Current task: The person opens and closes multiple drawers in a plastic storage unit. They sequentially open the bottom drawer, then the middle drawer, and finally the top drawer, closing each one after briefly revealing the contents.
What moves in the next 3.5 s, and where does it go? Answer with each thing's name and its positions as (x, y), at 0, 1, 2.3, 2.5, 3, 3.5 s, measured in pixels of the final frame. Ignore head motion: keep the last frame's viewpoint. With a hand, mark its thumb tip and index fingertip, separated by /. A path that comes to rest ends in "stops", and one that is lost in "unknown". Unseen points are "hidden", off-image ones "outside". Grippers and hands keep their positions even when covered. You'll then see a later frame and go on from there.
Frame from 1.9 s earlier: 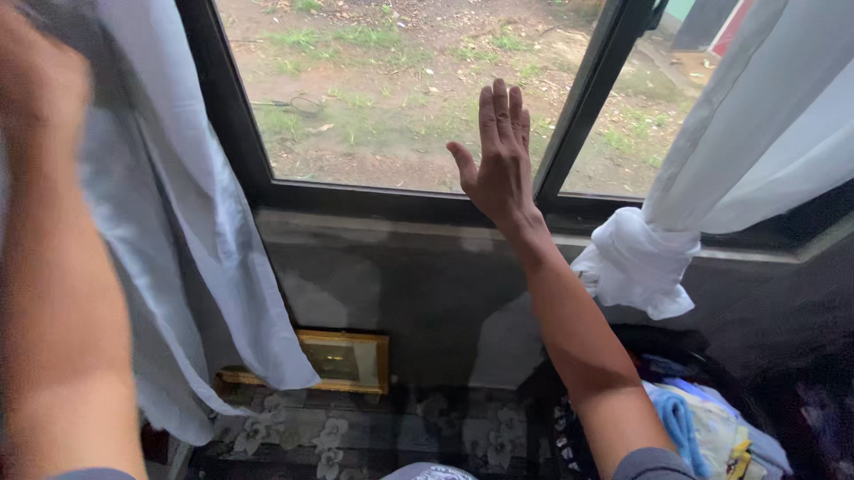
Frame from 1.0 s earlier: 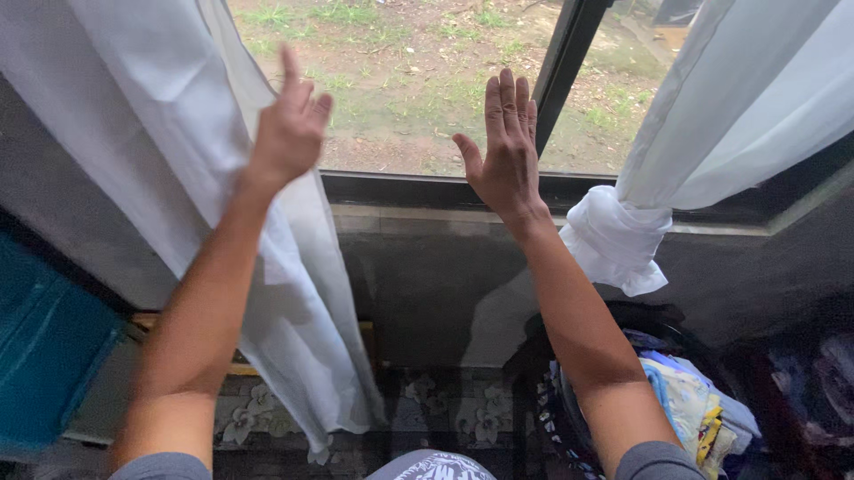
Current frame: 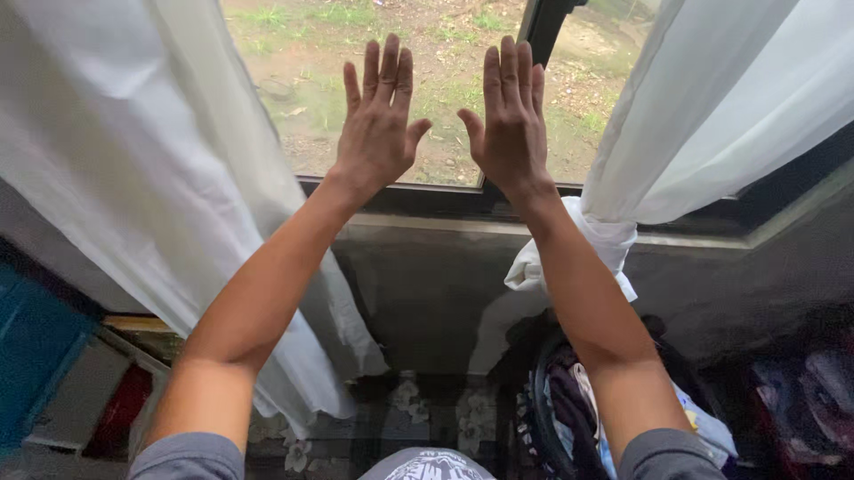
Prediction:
black-framed sliding window pane: (354, 80) (354, 80) (354, 80) (354, 80) (354, 80) (342, 37)
left hand: (430, 124)/(401, 52) (424, 126)/(417, 53) (410, 120)/(403, 44) (413, 117)/(407, 39) (429, 113)/(410, 28) (434, 111)/(417, 27)
right hand: (463, 113)/(496, 51) (499, 107)/(504, 68) (515, 35)/outside (517, 26)/outside (551, 37)/(556, 44) (512, 66)/(547, 51)

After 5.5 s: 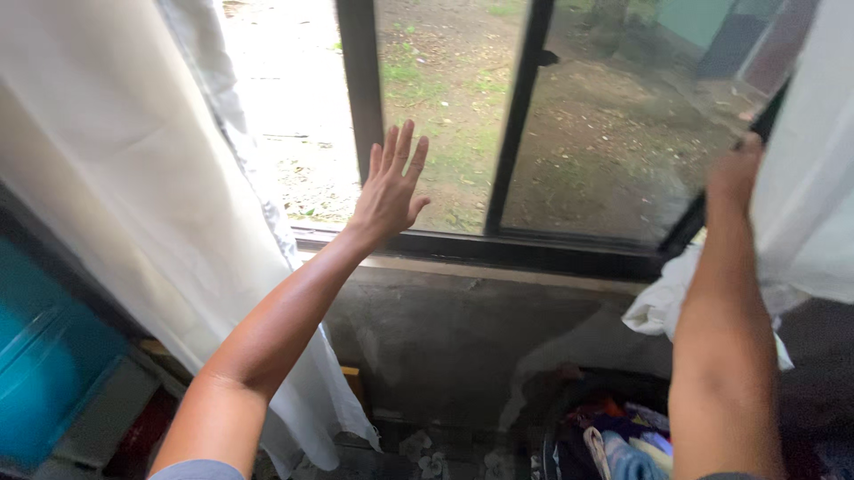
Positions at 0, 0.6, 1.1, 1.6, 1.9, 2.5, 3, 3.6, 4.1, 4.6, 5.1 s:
black-framed sliding window pane: (554, 120) (589, 105) (582, 113) (561, 114) (561, 114) hidden hidden hidden hidden hidden hidden
left hand: (429, 201)/(421, 137) (417, 208)/(401, 145) (437, 201)/(423, 134) (438, 216)/(420, 147) (370, 242)/(343, 177) (51, 393)/outside outside outside (26, 352)/outside (1, 376)/outside outside/(0, 399)

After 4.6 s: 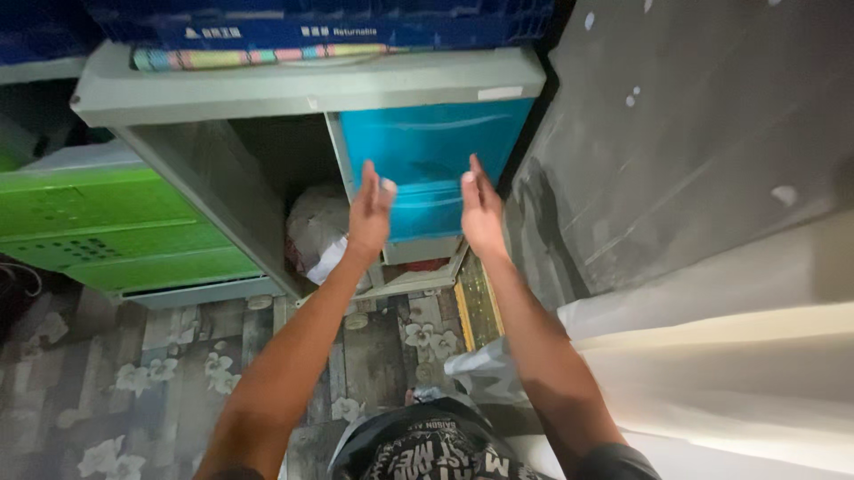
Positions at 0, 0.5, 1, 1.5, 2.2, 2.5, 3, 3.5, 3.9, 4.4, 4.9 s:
gray plastic drawer: (422, 249) (422, 249) (422, 249) (422, 249) (422, 249) (422, 249) (422, 249) (438, 278) (433, 287) (439, 309) (439, 319)
left hand: (386, 186)/(369, 163) (327, 198)/(372, 183) (359, 235)/(394, 221) (380, 229)/(407, 217) (392, 231)/(411, 219) (388, 228)/(408, 216) (388, 224)/(410, 213) (389, 223)/(413, 214) (390, 239)/(414, 228) (390, 265)/(417, 260) (393, 292)/(418, 289)
right hand: (472, 175)/(474, 158) (514, 203)/(473, 185) (500, 231)/(466, 217) (485, 221)/(458, 210) (484, 227)/(456, 216) (479, 222)/(450, 212) (481, 221)/(452, 213) (484, 224)/(453, 216) (483, 233)/(456, 235) (487, 257)/(462, 262) (487, 281)/(463, 290)

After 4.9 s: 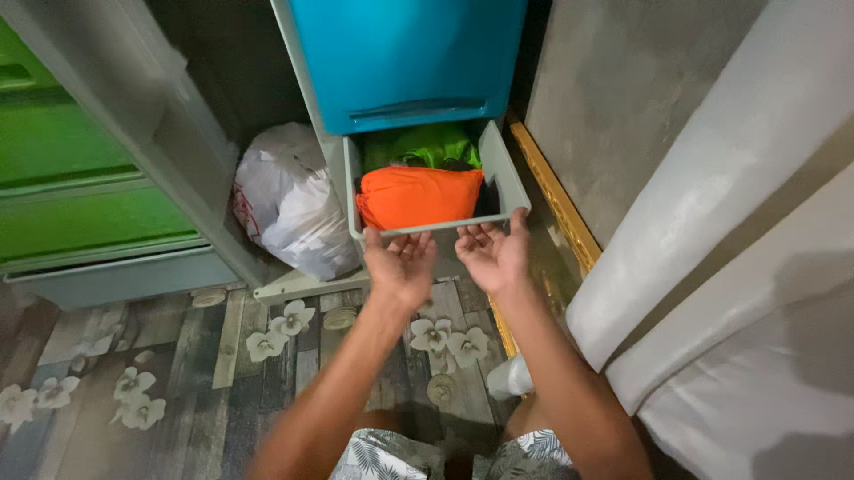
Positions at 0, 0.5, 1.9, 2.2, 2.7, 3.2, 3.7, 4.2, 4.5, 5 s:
gray plastic drawer: (438, 220) (435, 239) (425, 222) stops
blue-fronted plastic drawer: (411, 60) (411, 60) (411, 60) (411, 60) (403, 61) (402, 62) (409, 71) (416, 91) (418, 131) (397, 145)
left hand: (367, 229)/(410, 227) (374, 259)/(409, 266) (321, 117)/(360, 120) (325, 101)/(362, 111) (324, 97)/(362, 107) (328, 103)/(365, 115) (332, 118)/(370, 130) (325, 179)/(376, 185) (321, 230)/(375, 226) (313, 257)/(368, 245)
right hand: (524, 207)/(484, 224) (524, 240)/(490, 256) (511, 88)/(459, 84) (500, 87)/(453, 88) (489, 88)/(449, 98) (486, 91)/(444, 101) (470, 103)/(439, 107) (491, 160)/(454, 162) (502, 205)/(464, 213) (501, 228)/(462, 236)

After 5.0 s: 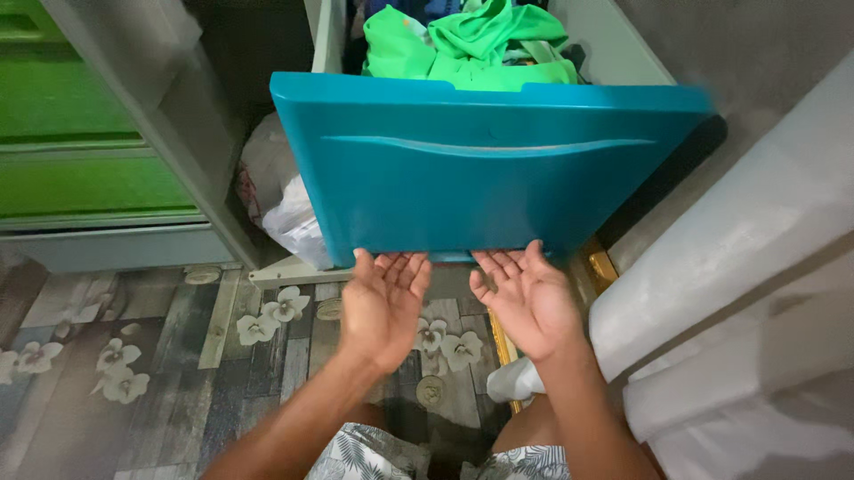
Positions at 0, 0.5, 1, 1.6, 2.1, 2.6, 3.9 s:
left hand: (355, 248)/(406, 239) (275, 217)/(378, 199) (123, 31)/(332, 42) (274, 27)/(362, 41) (455, 36)/outside (325, 45)/(340, 55) (345, 167)/(406, 173)
right hand: (539, 236)/(499, 239) (629, 189)/(515, 175) outside outside (477, 6)/outside (587, 51)/(538, 54) (595, 157)/(509, 166)

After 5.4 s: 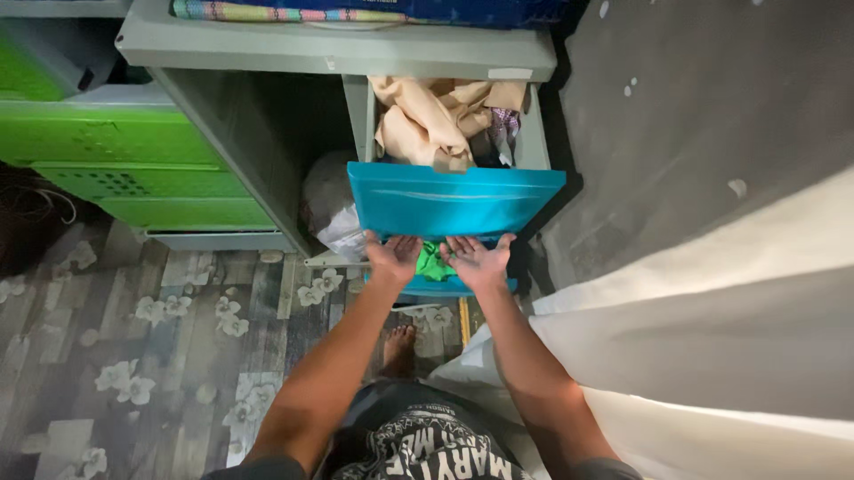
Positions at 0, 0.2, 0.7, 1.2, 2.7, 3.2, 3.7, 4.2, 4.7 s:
blue-fronted plastic drawer: (450, 197) (446, 199) (440, 202) (433, 208) (453, 244) stops
left hand: (365, 231)/(404, 232) (361, 229)/(402, 232) (358, 233)/(396, 236) (348, 241)/(390, 242) (198, 301)/(260, 263) (169, 335)/(118, 310) (104, 339)/(43, 312) (70, 323)/(23, 287) (61, 318)/(32, 278)
right hand: (515, 233)/(461, 232) (511, 233)/(459, 232) (508, 235)/(456, 234) (499, 238)/(448, 241) (375, 222)/(327, 234) (217, 289)/(208, 238) (145, 291)/(138, 238) (103, 286)/(101, 234) (92, 297)/(110, 255)

